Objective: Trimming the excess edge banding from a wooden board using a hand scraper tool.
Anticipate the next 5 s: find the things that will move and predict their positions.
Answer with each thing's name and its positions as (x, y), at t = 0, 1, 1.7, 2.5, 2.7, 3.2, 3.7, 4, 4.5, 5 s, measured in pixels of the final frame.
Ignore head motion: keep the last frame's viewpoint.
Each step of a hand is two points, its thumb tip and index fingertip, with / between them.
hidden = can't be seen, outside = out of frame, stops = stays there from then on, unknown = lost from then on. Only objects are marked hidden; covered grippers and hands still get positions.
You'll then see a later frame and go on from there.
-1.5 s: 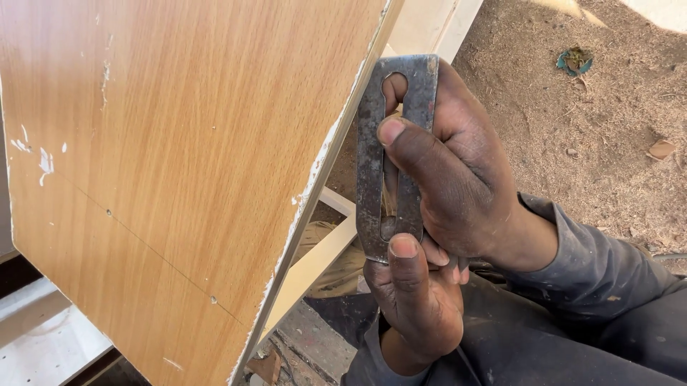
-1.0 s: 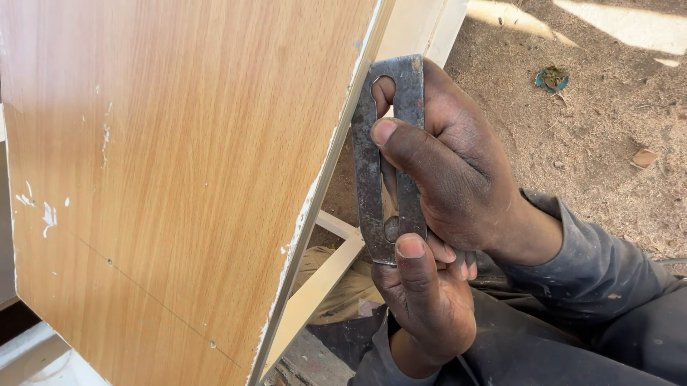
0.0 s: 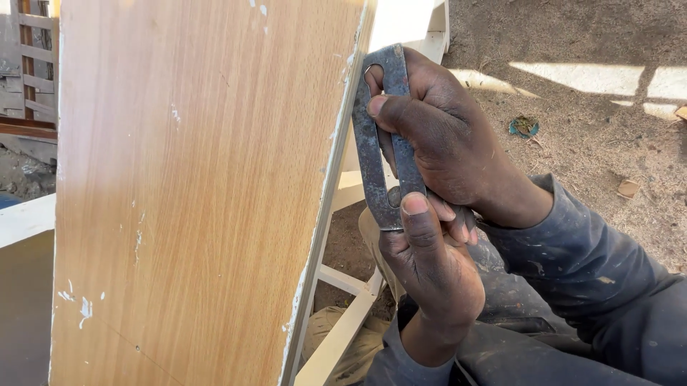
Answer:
slotted metal scraper blade: (388, 137) outside (493, 125) (364, 221) (365, 208) (357, 205) (354, 205) (352, 199) (355, 202) (355, 187)
left hand: (412, 200)/(452, 232) outside/(523, 62) (414, 151)/(373, 115) (347, 286)/(370, 262) (357, 265)/(382, 253) (343, 253)/(364, 247) (340, 250)/(364, 240) (340, 241)/(363, 235) (339, 241)/(363, 240) (337, 226)/(368, 221)

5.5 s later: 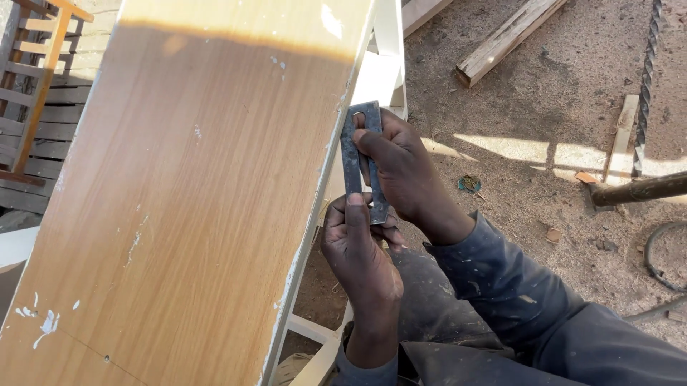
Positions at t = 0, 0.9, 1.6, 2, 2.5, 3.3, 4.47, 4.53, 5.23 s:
slotted metal scraper blade: (364, 163) (365, 138) (365, 138) (375, 150) (376, 134) (374, 105) (395, 19) (396, 12) outside
left hand: (353, 200)/(373, 202) (352, 169)/(369, 171) (348, 168)/(366, 170) (358, 182)/(375, 194) (357, 165)/(373, 177) (353, 137)/(372, 146) (375, 53)/(391, 63) (377, 45)/(391, 55) outside
right hand: (357, 135)/(354, 135) (357, 112)/(350, 111) (359, 114)/(349, 113) (372, 118)/(371, 123) (372, 102)/(371, 107) (371, 79)/(382, 94) outside/(408, 7) outside/(409, 1) unknown

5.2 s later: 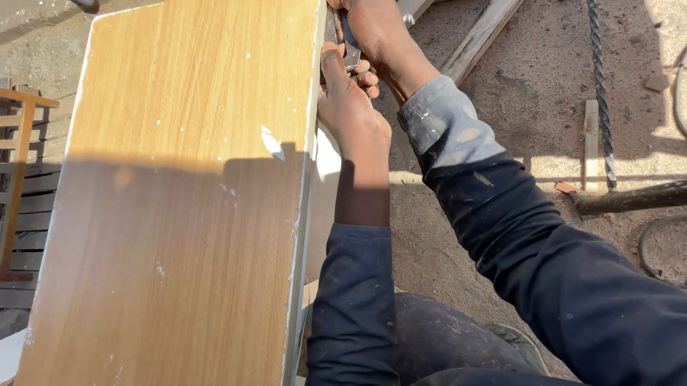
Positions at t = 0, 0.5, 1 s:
slotted metal scraper blade: (341, 32) (474, 166) (469, 267)
left hand: (332, 52)/(343, 45) (365, 246)/(358, 228) (303, 274)/(289, 238)

